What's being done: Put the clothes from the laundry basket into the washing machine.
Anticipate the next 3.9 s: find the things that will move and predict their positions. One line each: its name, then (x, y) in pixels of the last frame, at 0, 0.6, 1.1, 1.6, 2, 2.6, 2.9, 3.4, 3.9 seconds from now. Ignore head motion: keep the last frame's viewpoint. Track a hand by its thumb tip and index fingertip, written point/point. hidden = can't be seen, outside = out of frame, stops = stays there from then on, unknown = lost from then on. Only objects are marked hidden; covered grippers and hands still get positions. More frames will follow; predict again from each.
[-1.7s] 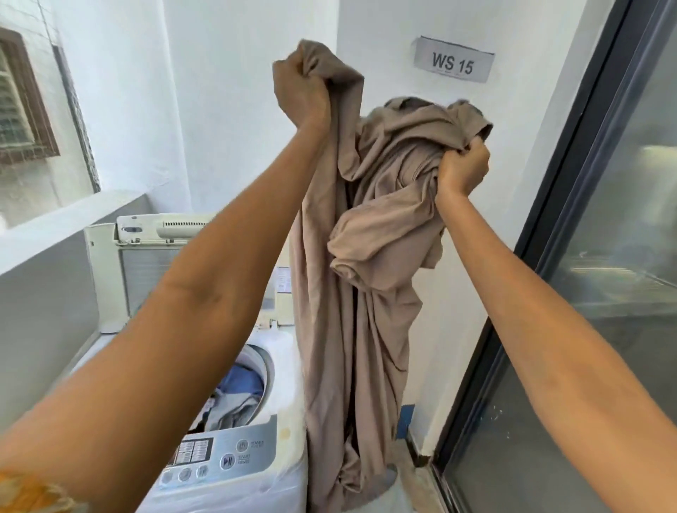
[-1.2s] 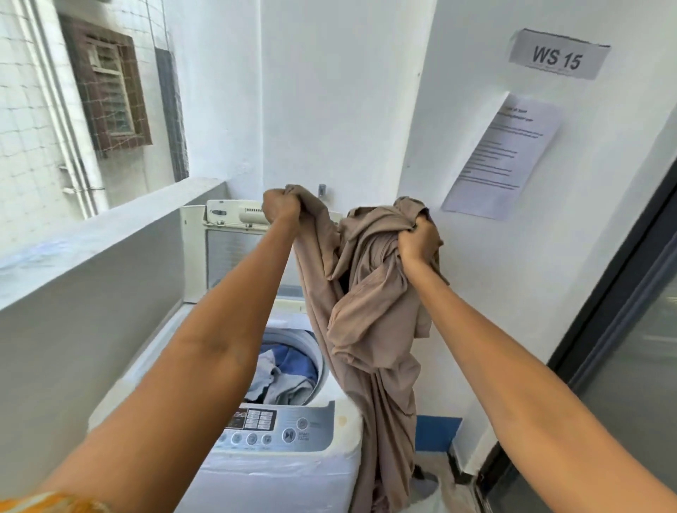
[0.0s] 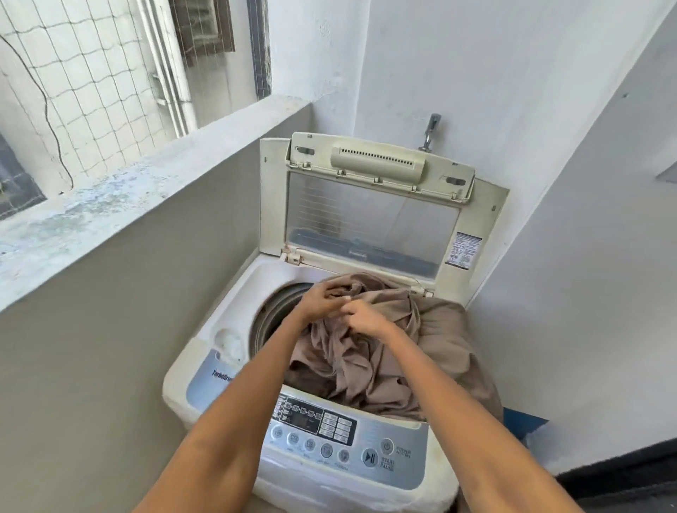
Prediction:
large brown sheet: (381, 349) (357, 324) (353, 339) (367, 348) (367, 347) (369, 352) (378, 349) (399, 341) (436, 331)
left hand: (353, 305)/(345, 289) (296, 196)/(305, 189) (307, 321)/(321, 319) (313, 295)/(306, 285) (339, 313)/(336, 304) (477, 376)/(475, 364) (488, 296)/(483, 296) (412, 222)/(406, 229) (487, 224)/(460, 208)
right hand: (345, 323)/(335, 322) (369, 307)/(390, 307) (336, 270)/(335, 277) (334, 336)/(336, 335) (406, 348)/(399, 344) (519, 419)/(515, 407) (487, 422)/(508, 407) (489, 351)/(481, 348) (524, 58)/(496, 50)

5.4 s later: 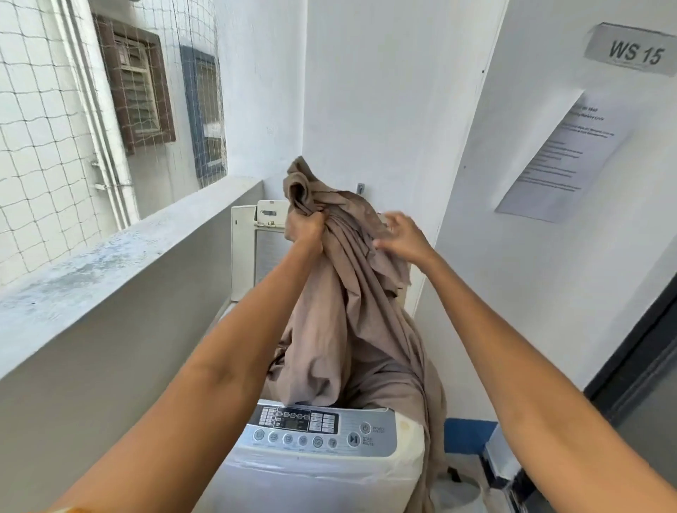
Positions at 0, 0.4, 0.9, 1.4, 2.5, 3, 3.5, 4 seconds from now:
large brown sheet: (349, 312) (334, 309) (350, 313) (368, 302) (329, 283) (341, 292) (332, 292) (335, 268)
left hand: (323, 213)/(313, 212) (304, 203)/(291, 202) (338, 241)/(330, 232) (369, 209)/(357, 202) (276, 188)/(265, 187) (337, 189)/(331, 190) (310, 172)/(301, 175) (308, 179)/(298, 174)
right hand: (374, 243)/(381, 220) (398, 358)/(408, 353) (400, 242)/(393, 244) (385, 204)/(394, 174) (373, 109)/(357, 104) (322, 161)/(314, 154) (362, 294)/(381, 283) (346, 114)/(338, 100)

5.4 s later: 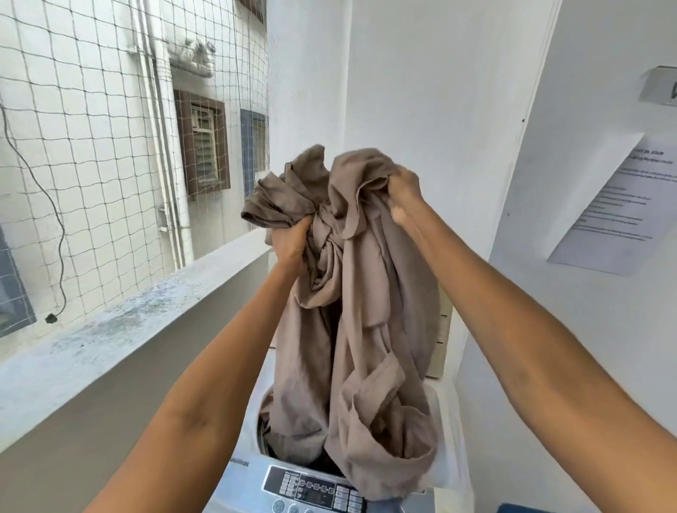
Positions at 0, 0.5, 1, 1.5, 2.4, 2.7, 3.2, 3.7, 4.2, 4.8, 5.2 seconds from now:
large brown sheet: (349, 317) (353, 352) (362, 343) (353, 411) (354, 413) (344, 425) (334, 420) (335, 434) (337, 425) (332, 434) (330, 448)
left hand: (314, 214)/(300, 207) (327, 260)/(314, 259) (338, 244)/(329, 236) (314, 425)/(301, 390) (338, 392)/(332, 380) (336, 407)/(327, 405) (348, 391)/(353, 379) (352, 397)/(343, 402) (325, 402)/(311, 399) (326, 433)/(314, 429) (316, 459)/(301, 450)
right hand: (377, 173)/(373, 172) (388, 249)/(381, 247) (400, 249)/(393, 238) (387, 435)/(376, 429) (339, 406)/(344, 395) (380, 375)/(383, 369) (338, 432)/(349, 401) (359, 411)/(364, 399) (333, 484)/(326, 447) (335, 405)/(338, 407) (314, 447)/(320, 415)

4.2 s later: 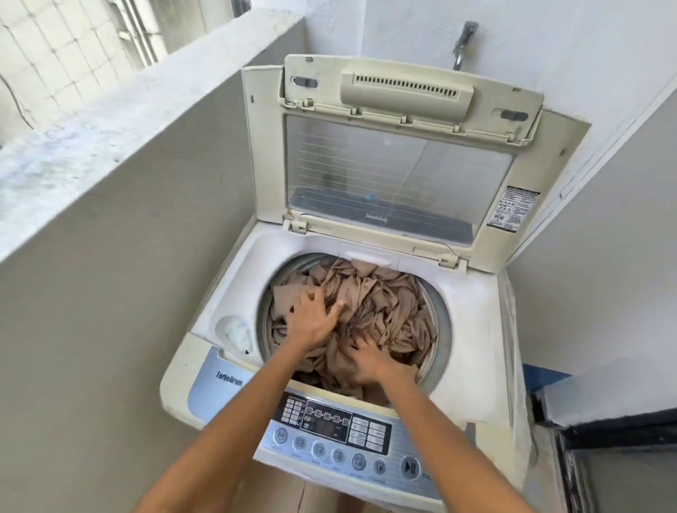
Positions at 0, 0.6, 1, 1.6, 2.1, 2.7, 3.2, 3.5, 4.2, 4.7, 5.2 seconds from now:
large brown sheet: (354, 323) (349, 322) (346, 328) (360, 337) (391, 360) stops
fabric laundry basket: (545, 471) (545, 471) (545, 471) (545, 471) (545, 471) (503, 468) (494, 498) (480, 497) outside stops
white garment: hidden hidden hidden hidden hidden (491, 486) (491, 486) (491, 486) (520, 493) outside outside
left hand: (340, 300)/(322, 291) (341, 322)/(326, 313) (329, 345)/(312, 331) (356, 295)/(353, 280) (646, 440)/(633, 434) (493, 466)/(485, 454) outside/(473, 510) (468, 498)/(463, 483) (544, 467)/(542, 460) outside unknown
right hand: (347, 382)/(340, 340) (353, 300)/(355, 302) (326, 334)/(333, 298) (374, 321)/(381, 296) (632, 455)/(624, 443) (520, 472)/(514, 471) outside outside (543, 506)/(550, 486) outside outside

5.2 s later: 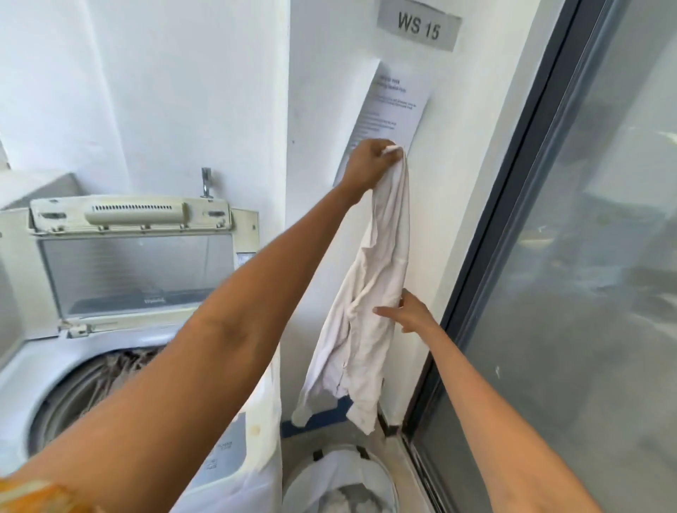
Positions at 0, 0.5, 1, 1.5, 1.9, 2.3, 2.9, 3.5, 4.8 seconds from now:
white garment: (362, 307) (353, 303) (351, 316) (301, 275) (183, 250) (94, 307) (149, 393) (164, 428) (175, 394)
left hand: (399, 156)/(400, 160) (316, 194)/(314, 199) (340, 239)/(323, 233) (280, 141)/(283, 140) (104, 106)/(119, 79) (56, 197)/(65, 172) (116, 377)/(102, 368) (165, 394)/(156, 398) (203, 332)/(207, 329)
right hand: (374, 307)/(386, 295) (381, 221)/(379, 226) (400, 188)/(400, 194) (318, 248)/(331, 227) (195, 182)/(190, 174) (105, 219)/(108, 209) (167, 354)/(160, 347) (173, 408)/(168, 389) (208, 343)/(207, 337)

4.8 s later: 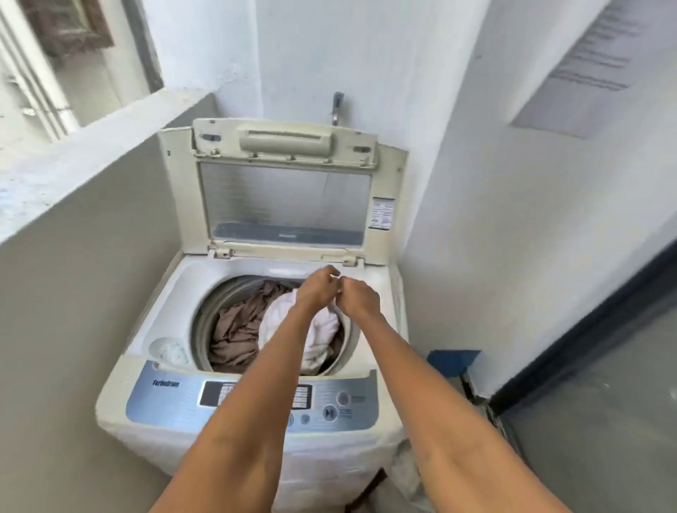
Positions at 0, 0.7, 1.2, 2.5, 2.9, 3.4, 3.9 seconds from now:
white garment: hidden (458, 442) (419, 455) (516, 406) (595, 317) (605, 357) (616, 328)
left hand: (336, 280)/(337, 277) (475, 363)/(473, 367) (422, 462)/(421, 461) (504, 373)/(497, 384) (566, 251)/(560, 258) (498, 251)/(506, 238) (539, 235)/(531, 188)
right hand: (341, 292)/(337, 286) (483, 362)/(476, 360) (432, 479)/(426, 477) (541, 339)/(540, 344) (606, 305)/(563, 329) (642, 186)/(645, 202) (639, 163)/(656, 178)

